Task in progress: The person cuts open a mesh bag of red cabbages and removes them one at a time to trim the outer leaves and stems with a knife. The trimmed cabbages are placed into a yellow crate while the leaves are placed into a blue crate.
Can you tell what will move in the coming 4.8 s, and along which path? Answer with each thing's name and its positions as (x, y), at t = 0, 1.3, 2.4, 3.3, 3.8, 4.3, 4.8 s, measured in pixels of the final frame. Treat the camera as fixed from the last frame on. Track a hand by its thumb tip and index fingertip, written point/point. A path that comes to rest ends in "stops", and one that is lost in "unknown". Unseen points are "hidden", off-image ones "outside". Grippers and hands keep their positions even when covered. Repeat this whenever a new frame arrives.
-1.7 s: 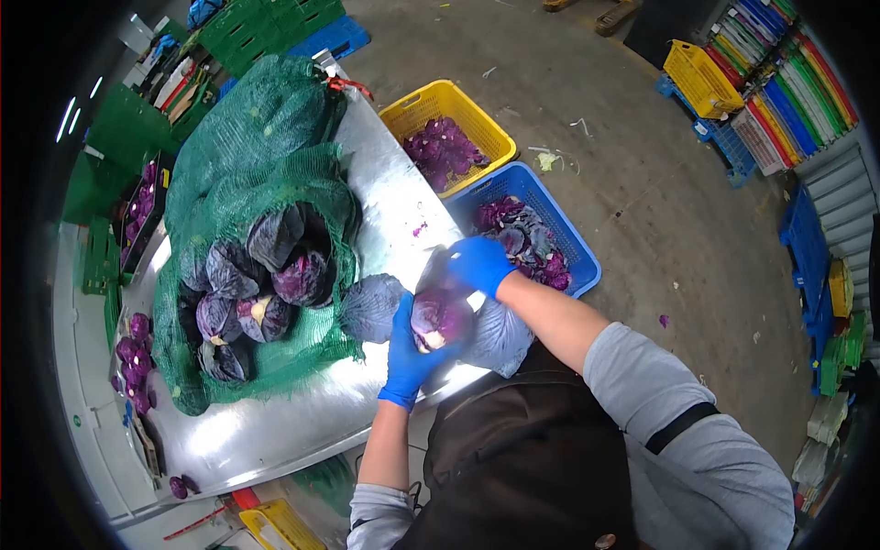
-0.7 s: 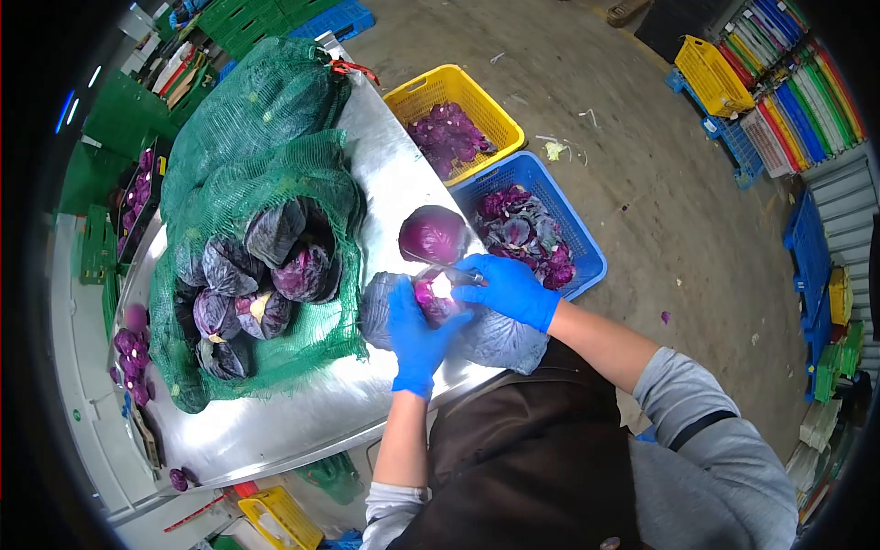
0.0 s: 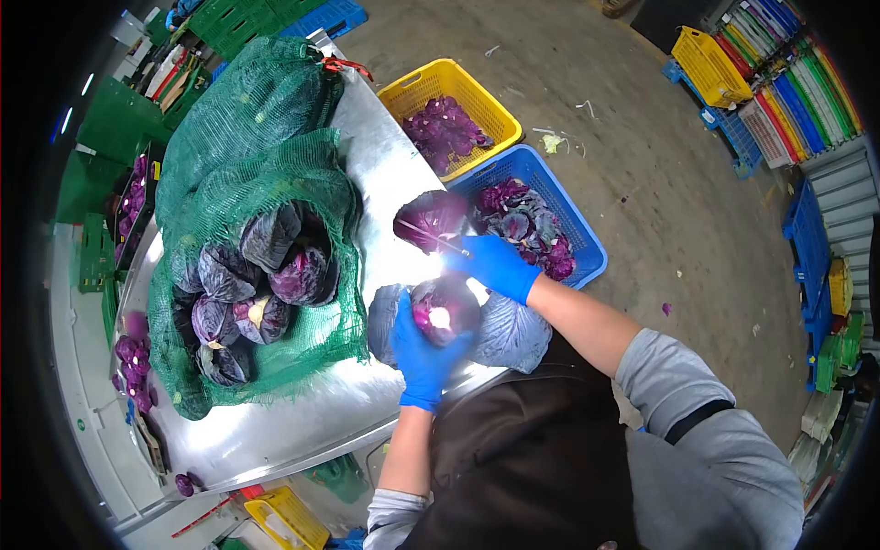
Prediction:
red cabbage with glossy purple leaves: (444, 311) (440, 342) (398, 309) (428, 306) (413, 323) stops
knife: (443, 242) (410, 321) (434, 247) hidden hidden hidden (390, 313)
large pale blue cabbage leaf: (512, 331) (510, 311) (509, 263) (509, 263) hidden hidden hidden
left hand: (468, 336)/(406, 298) (425, 337)/(429, 316) (409, 349)/(372, 306) (458, 314)/(395, 293) (443, 346)/(375, 306) (433, 357)/(378, 305) (441, 341)/(393, 294)
right hand: (453, 256)/(453, 257) (436, 338)/(434, 319) (430, 298)/(414, 283) (434, 290)/(430, 269) (427, 269)/(435, 245) (431, 297)/(443, 293) (412, 328)/(410, 303)

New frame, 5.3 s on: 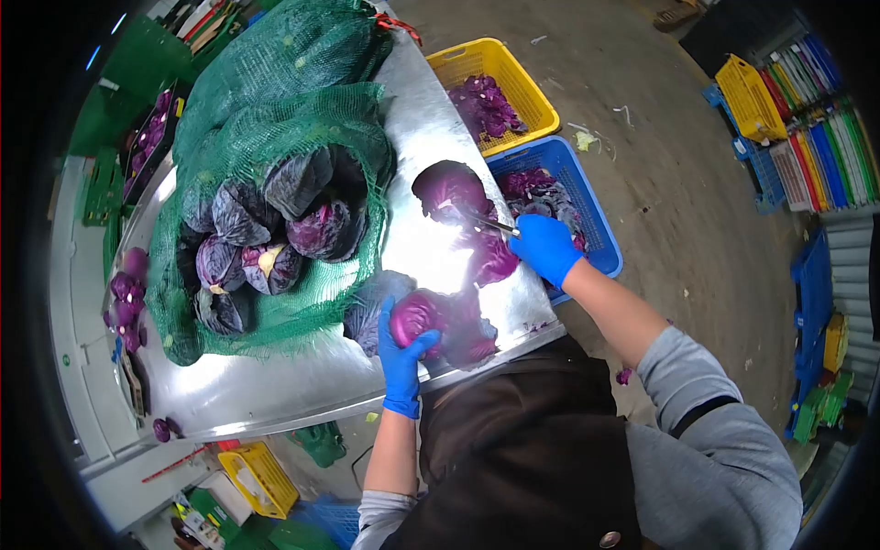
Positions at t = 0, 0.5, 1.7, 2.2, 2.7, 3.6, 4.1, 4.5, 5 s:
red cabbage with glossy purple leaves: (419, 320) (439, 298) (375, 321) (362, 340) (435, 286) (457, 276) (432, 295) (429, 295) (419, 317)
knife: (490, 223) (435, 303) (404, 277) (466, 252) (462, 251) (484, 227) (481, 232) (479, 235) (476, 239)
left hand: (440, 336)/(394, 297) (421, 292)/(422, 274) (352, 311)/(375, 283) (317, 329)/(343, 304) (453, 316)/(403, 265) (479, 293)/(422, 251) (462, 322)/(385, 264) (438, 299)/(426, 269) (447, 346)/(373, 293)
right hand: (505, 248)/(510, 236) (470, 304)/(456, 283) (396, 327)/(394, 274) (461, 292)/(464, 281) (451, 273)/(452, 250) (483, 251)/(483, 248) (458, 270)/(479, 223) (433, 292)/(435, 254) (482, 255)/(485, 246)

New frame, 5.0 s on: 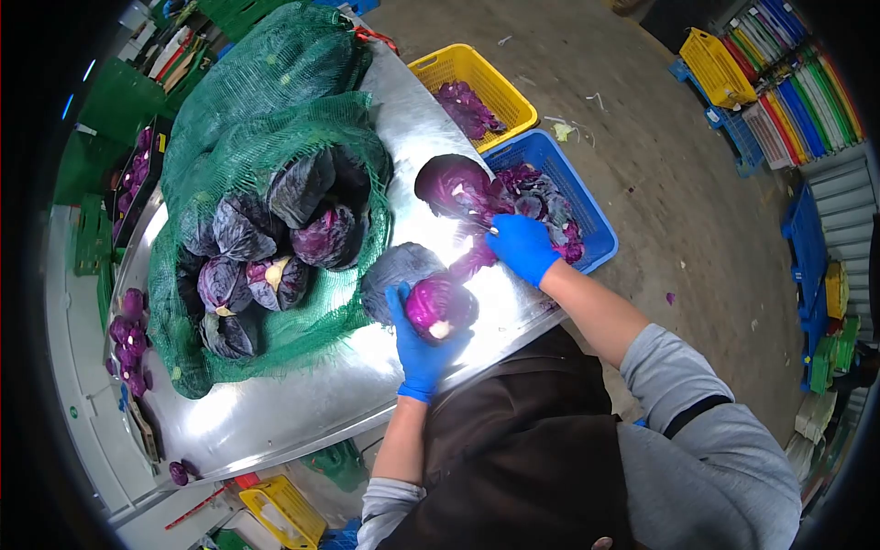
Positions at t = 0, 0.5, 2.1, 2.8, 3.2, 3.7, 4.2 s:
red cabbage with glossy purple leaves: (439, 308) (427, 295) (396, 315) (394, 293) (437, 255) (410, 293) (317, 357)
knife: (483, 225) (430, 278) (387, 251) (450, 225) (485, 213) (473, 323) (460, 242)
round grey-blue cabbage leaf: (396, 279) (396, 279) (396, 279) hidden hidden hidden (430, 258)
left hand: (471, 334)/(390, 290) (454, 320)/(399, 272) (438, 312)/(420, 279) (344, 305)/(386, 270) (341, 308)/(375, 288) (419, 348)/(356, 271) (283, 393)/(307, 345)
right hand: (491, 240)/(492, 232) (455, 297)/(440, 272) (439, 297)/(405, 257) (480, 258)/(475, 221) (483, 230)/(449, 237) (458, 245)/(423, 295) (446, 247)/(440, 238)

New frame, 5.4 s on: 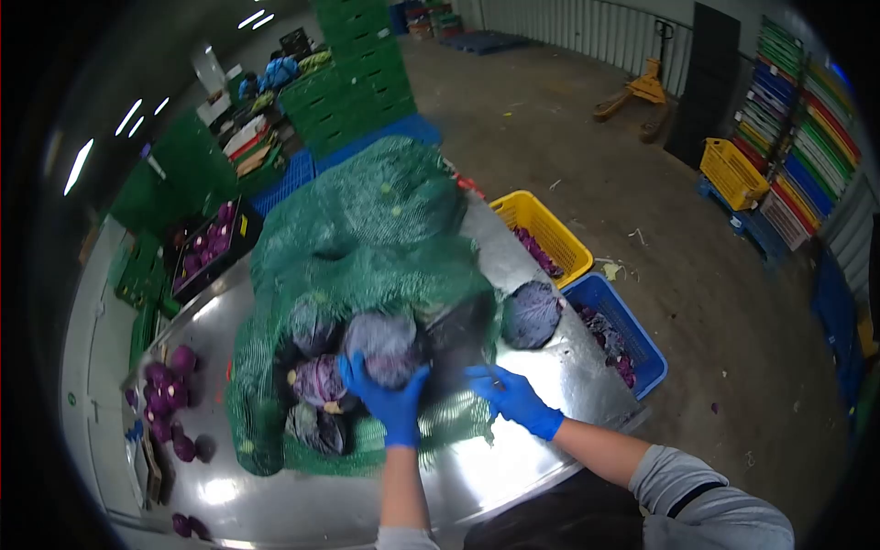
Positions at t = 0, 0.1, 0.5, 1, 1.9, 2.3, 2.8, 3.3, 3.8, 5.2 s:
red cabbage with dusky veined leaves: (384, 348) (390, 356) (470, 397) (548, 391) (548, 373) (555, 385) (556, 395) (551, 399) (547, 417) (548, 395)
knife: (491, 367) (495, 370) (513, 380) (606, 381) hidden hidden (589, 394) (566, 371) (586, 338) (568, 344)
veined grey-blue cabbage leaf: hidden hidden hidden hidden hidden hidden hidden (602, 359) (644, 389) (644, 389)
left hand: (421, 371)/(355, 354) (421, 391)/(354, 379) (495, 426)/(422, 395) (550, 409)/(514, 370) (557, 383)/(513, 353) (564, 394)/(520, 362) (559, 397)/(522, 372) (543, 386)/(514, 381) (547, 426)/(519, 405) (558, 415)/(516, 375)
right hand: (480, 390)/(472, 375) (463, 379)/(459, 357) (506, 379)/(491, 385) (594, 395)/(595, 385) (574, 388)/(578, 381) (585, 396)/(584, 388) (587, 402)/(583, 374) (573, 386)/(568, 376) (588, 365)/(586, 347) (567, 356)/(569, 350)

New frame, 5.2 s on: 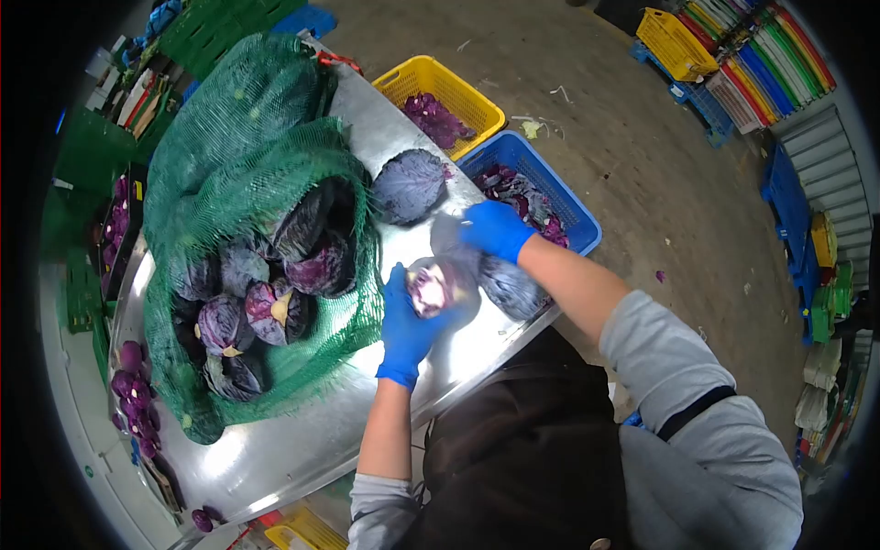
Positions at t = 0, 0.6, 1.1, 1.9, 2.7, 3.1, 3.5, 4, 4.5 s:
red cabbage with dusky veined leaves: (439, 287) (444, 277) (442, 297) (437, 289) (453, 275) (451, 289) (453, 266) (457, 289) (439, 281)
knife: (457, 221) (436, 247) (438, 240) (441, 228) (447, 252) (451, 265) (432, 228) (466, 207) hidden
left hand: (452, 313)/(396, 269) (476, 295)/(401, 260) (457, 329)/(400, 268) (470, 312)/(405, 264) (466, 303)/(415, 256) (470, 316)/(408, 263) (477, 286)/(403, 252) (482, 320)/(413, 276) (459, 292)/(400, 269)
right hand: (456, 237)/(461, 228) (438, 269)/(429, 252) (473, 240)/(477, 225) (432, 242)/(430, 238) (456, 232)/(456, 225) (455, 283)/(444, 248) (450, 251)/(436, 237) (463, 228)/(471, 226) (497, 264)/(490, 222)

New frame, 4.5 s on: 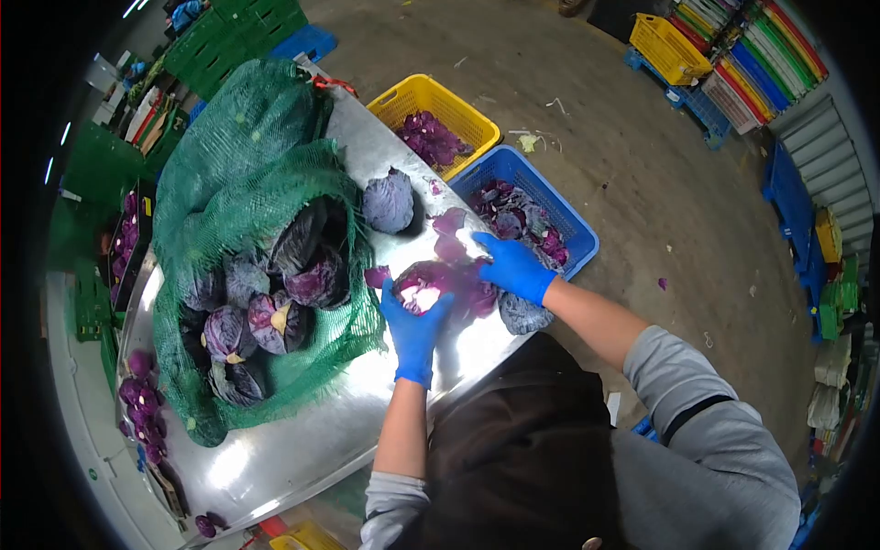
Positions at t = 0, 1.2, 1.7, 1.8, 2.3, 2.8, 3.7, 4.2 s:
red cabbage with dusky veined leaves: (426, 291) (425, 280) (434, 269) (436, 268) (439, 278) (443, 283) (449, 277) (443, 300)
knife: hidden (490, 246) (430, 262) (429, 258) (421, 234) (434, 237) (436, 235) (467, 230)
left hand: (444, 302)/(390, 281) (443, 296)/(389, 275) (468, 281)/(399, 255) (471, 279)/(400, 256) (462, 302)/(394, 272) (467, 303)/(412, 274) (478, 291)/(418, 264) (466, 318)/(412, 288)
right hand: (480, 274)/(474, 234) (482, 263)/(485, 257) (451, 275)/(454, 235) (449, 268)/(451, 238) (436, 237)/(451, 233) (444, 276)/(445, 244) (449, 259)/(456, 244) (463, 255)/(477, 239)

